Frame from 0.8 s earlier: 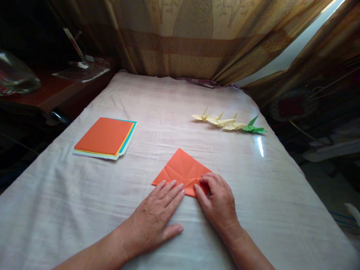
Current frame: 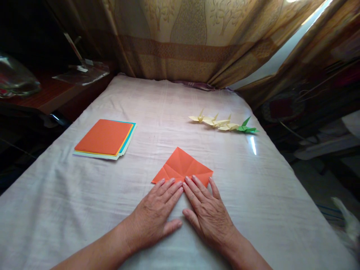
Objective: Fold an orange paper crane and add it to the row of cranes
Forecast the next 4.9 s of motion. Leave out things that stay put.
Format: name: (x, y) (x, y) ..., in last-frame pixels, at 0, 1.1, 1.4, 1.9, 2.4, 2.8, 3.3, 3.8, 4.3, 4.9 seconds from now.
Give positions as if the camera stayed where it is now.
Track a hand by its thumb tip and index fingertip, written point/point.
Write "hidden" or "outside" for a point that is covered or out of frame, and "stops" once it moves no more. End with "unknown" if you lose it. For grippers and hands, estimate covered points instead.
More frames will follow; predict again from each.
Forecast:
partly folded orange origami paper: (181, 167) (183, 168) (185, 171) (185, 171) (184, 171) (184, 173) (175, 166) (175, 172) (184, 185) (186, 178)
left hand: (178, 220)/(185, 190) (174, 224)/(180, 191) (156, 217)/(164, 186) (165, 213)/(168, 181) (168, 214)/(176, 185) (160, 165)/(165, 154) (160, 165)/(165, 162) (168, 189)/(164, 191) (170, 195)/(173, 197) (175, 180)/(174, 173)
right hand: (185, 206)/(181, 185) (188, 214)/(186, 189) (187, 212)/(186, 188) (187, 212)/(185, 188) (181, 217)/(183, 189) (198, 216)/(199, 197) (192, 180)/(193, 166) (178, 197)/(178, 183) (211, 208)/(206, 207) (214, 202)/(213, 208)

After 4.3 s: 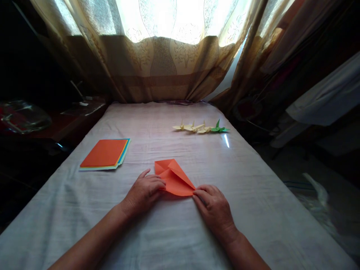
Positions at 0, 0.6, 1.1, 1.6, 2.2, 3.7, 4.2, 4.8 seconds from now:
partly folded orange origami paper: (173, 179) (174, 174) (173, 172) stops
left hand: (162, 189)/(165, 191) (165, 177)/(164, 172) (186, 204)/(192, 194) (186, 213)/(191, 190) stops
right hand: (196, 193)/(193, 194) (198, 189)/(198, 195) (198, 188)/(199, 194) (199, 189)/(195, 187) (197, 190)/(194, 188) (201, 199)/(195, 191) (202, 200)/(196, 192) (190, 204)/(190, 187)

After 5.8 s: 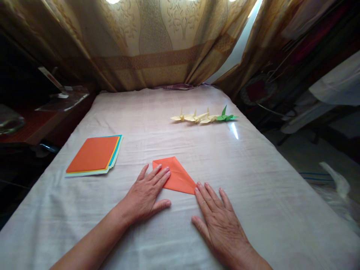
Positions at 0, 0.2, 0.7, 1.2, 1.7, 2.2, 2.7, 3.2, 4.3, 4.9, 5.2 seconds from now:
partly folded orange origami paper: (174, 176) (174, 173) (172, 174) (172, 176) (172, 178) (172, 184) (178, 179) (173, 182) (180, 187) (177, 183) (175, 183)
left hand: (172, 205)/(170, 175) (183, 218)/(179, 183) (176, 225)/(178, 190) (159, 193)/(159, 179) (161, 199)/(166, 201) (171, 212)/(180, 203) (169, 178)/(174, 169) (159, 164)/(166, 162) (175, 209)/(173, 192) (164, 198)/(169, 201) (157, 195)/(165, 193)
right hand: (196, 212)/(195, 191) (196, 212)/(194, 191) (195, 212)/(193, 191) (195, 208)/(191, 189) (190, 173)/(184, 167) (193, 179)/(186, 177) (182, 214)/(178, 204) (182, 214)/(180, 199) (188, 208)/(184, 207) (191, 194)/(187, 192) (182, 202)/(181, 202)

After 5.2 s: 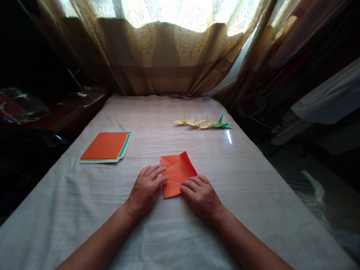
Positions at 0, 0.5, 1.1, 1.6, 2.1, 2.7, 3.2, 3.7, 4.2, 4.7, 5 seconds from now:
left hand: (161, 182)/(168, 182) (165, 201)/(170, 197) (165, 202)/(171, 195) (164, 203)/(171, 194) (164, 203)/(171, 196) (163, 202)/(170, 196) (163, 202)/(170, 196) (165, 203)/(170, 196) (159, 206)/(168, 197) (164, 207)/(169, 197) (163, 207)/(167, 199)
right hand: (182, 188)/(181, 190) (196, 184)/(191, 183) (192, 173)/(192, 174) (188, 170)/(190, 173) (186, 169)/(189, 172) (186, 168)/(189, 172) (187, 167)/(189, 167) (184, 175)/(187, 174) (179, 181)/(186, 174) (178, 181)/(185, 173) (177, 184)/(185, 171)

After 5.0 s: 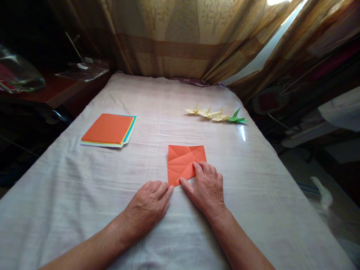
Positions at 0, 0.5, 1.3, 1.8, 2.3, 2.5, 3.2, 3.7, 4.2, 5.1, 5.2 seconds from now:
partly folded orange origami paper: (184, 162) (183, 163) (187, 162) (187, 169) (197, 174) (194, 171) (195, 168) (196, 165) (193, 163) stops
left hand: (168, 199)/(172, 191) (167, 198)/(172, 192) (175, 203)/(181, 191) (166, 169)/(178, 166) (183, 190)/(187, 181) (190, 206)/(195, 185) (194, 186)/(195, 183) (190, 169)/(188, 163) (203, 195)/(207, 184) (201, 201)/(206, 181) (201, 201)/(206, 181)
right hand: (183, 177)/(193, 164) (191, 175)/(196, 163) (200, 173)/(198, 169) (197, 177)/(193, 156) (209, 163)/(204, 146) (205, 159)/(200, 145) (218, 185)/(213, 184) (217, 181)/(217, 187) (217, 181)/(218, 186) (226, 178)/(222, 178) (228, 178)/(223, 177)

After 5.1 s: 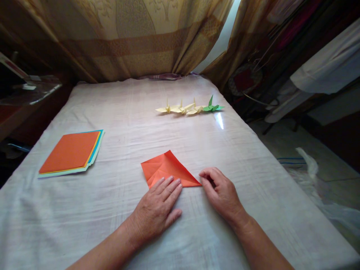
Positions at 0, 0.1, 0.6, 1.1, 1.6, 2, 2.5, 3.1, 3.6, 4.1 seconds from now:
left hand: (180, 211)/(184, 187) (180, 211)/(183, 186) (180, 210)/(183, 187) (180, 210)/(182, 187) (180, 210)/(183, 186) (180, 209)/(183, 187) (191, 216)/(188, 188) (168, 225)/(171, 189) (150, 220)/(155, 189) (154, 207)/(163, 192)
right hand: (204, 178)/(200, 179) (205, 178)/(201, 178) (197, 182)/(197, 181) (197, 181)/(197, 180) (191, 182)/(194, 177) (199, 182)/(197, 178) (201, 182)/(198, 182) (201, 182)/(198, 184) (199, 183)/(197, 179) (192, 173)/(190, 174)

